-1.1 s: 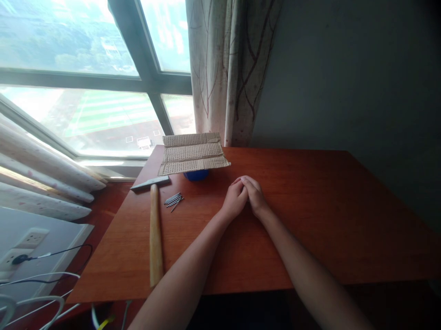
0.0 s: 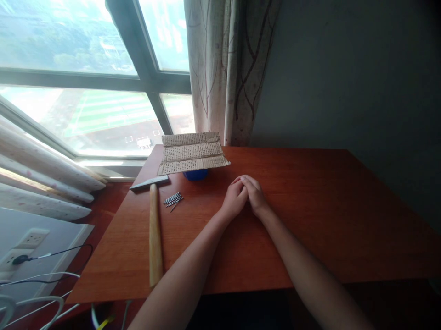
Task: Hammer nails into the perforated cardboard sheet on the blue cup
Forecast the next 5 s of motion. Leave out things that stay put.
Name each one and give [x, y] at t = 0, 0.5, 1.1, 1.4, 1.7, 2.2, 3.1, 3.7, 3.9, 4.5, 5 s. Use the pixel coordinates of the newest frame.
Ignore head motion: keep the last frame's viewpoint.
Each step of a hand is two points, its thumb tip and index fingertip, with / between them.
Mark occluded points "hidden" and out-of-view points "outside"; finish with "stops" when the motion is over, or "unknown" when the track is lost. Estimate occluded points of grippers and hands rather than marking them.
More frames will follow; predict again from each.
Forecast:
wooden-handled hammer: [154, 224] [154, 224] [154, 224] [154, 224] [154, 224] [154, 224] [154, 224] [155, 221] [155, 219] [196, 206] [294, 191]
right hand: [242, 178]/[236, 184] [241, 177]/[236, 184] [242, 178]/[236, 183] [242, 178]/[236, 183] [241, 178]/[236, 184] [242, 178]/[236, 184] [191, 214]/[189, 208] [143, 245]/[149, 218] [146, 233]/[150, 213] [200, 237]/[194, 216] [286, 182]/[285, 191]

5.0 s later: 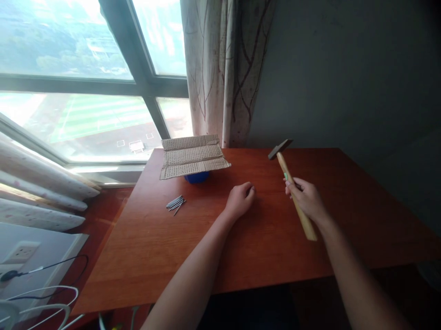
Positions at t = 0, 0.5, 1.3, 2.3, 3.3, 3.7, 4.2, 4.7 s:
perforated cardboard sheet: [194, 156] [194, 156] [194, 156] [194, 156] [195, 155] [211, 162] [234, 176] [233, 176]
blue cup: [197, 177] [197, 177] [197, 177] [197, 177] [199, 176] [215, 186] [235, 202] [235, 202]
left hand: [254, 189]/[253, 196] [254, 189]/[253, 197] [254, 189]/[254, 197] [255, 190]/[255, 198] [193, 161]/[194, 157] [210, 172]/[212, 167] [229, 185]/[231, 177] [207, 181]/[203, 178]
right hand: [285, 181]/[285, 190] [287, 184]/[287, 192] [285, 188]/[286, 194] [290, 186]/[290, 182] [245, 188]/[242, 192] [256, 180]/[251, 182] [270, 176]/[263, 171] [266, 179]/[262, 172]

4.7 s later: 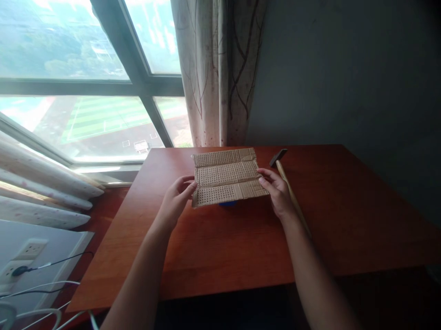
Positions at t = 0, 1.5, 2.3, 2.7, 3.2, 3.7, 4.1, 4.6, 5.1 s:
left hand: [199, 181]/[198, 178] [203, 174]/[200, 169] [213, 189]/[208, 178] [213, 189]/[211, 181] [212, 189]/[210, 181] [200, 187]/[202, 181] [171, 203]/[168, 200] [176, 208]/[173, 211] [176, 209]/[174, 212]
right hand: [261, 179]/[258, 171] [262, 179]/[256, 171] [238, 195]/[235, 180] [239, 201]/[235, 180] stops

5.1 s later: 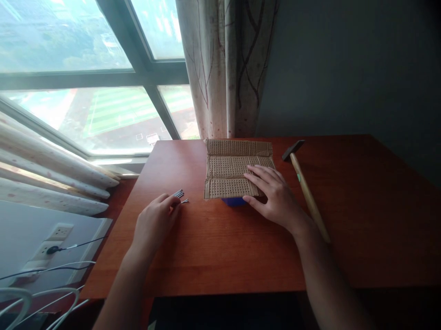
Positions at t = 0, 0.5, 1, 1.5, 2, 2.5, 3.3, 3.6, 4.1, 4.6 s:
left hand: [180, 204]/[178, 207] [181, 205]/[180, 208] [174, 199]/[172, 200] [164, 202]/[165, 200] [166, 203]/[166, 204] [168, 201]/[168, 203] [171, 205]/[170, 207] [180, 201]/[174, 192] [182, 198]/[181, 196] [186, 194]/[183, 186]

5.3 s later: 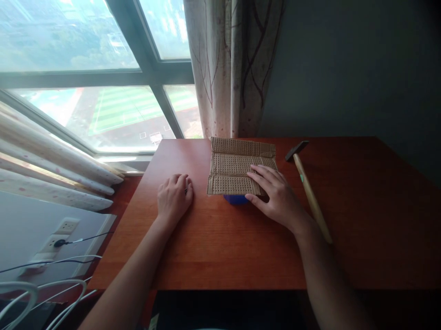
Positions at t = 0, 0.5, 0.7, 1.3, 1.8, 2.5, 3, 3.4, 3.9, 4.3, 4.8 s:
single steel nail: hidden hidden hidden hidden [173, 198] [175, 192] [192, 192] [225, 178] [248, 181] [249, 183] [250, 184]
left hand: [190, 183]/[188, 177] [171, 191]/[168, 186] [169, 201]/[166, 201] [171, 200]/[169, 202] [172, 200]/[171, 201] [166, 195]/[168, 192] [186, 190]/[187, 185] [223, 182]/[230, 172] [246, 184]/[255, 178] stops

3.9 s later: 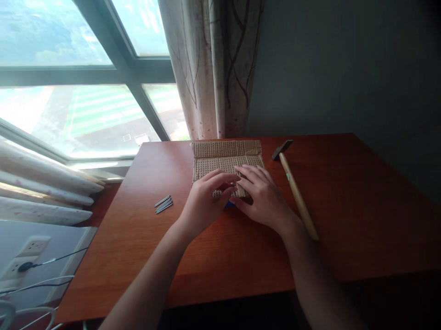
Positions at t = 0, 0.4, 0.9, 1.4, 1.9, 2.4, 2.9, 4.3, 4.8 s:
wooden-handled hammer: [294, 188] [294, 188] [294, 188] [294, 188] [294, 188] [295, 188] [329, 214] [307, 219] [308, 220]
left hand: [232, 188]/[240, 182] [233, 188]/[242, 185] [234, 190]/[241, 185] [234, 191]/[237, 191] [234, 191]/[237, 191] [233, 193]/[237, 192] [233, 193]/[237, 192] [232, 195]/[235, 191] [231, 202]/[234, 198]

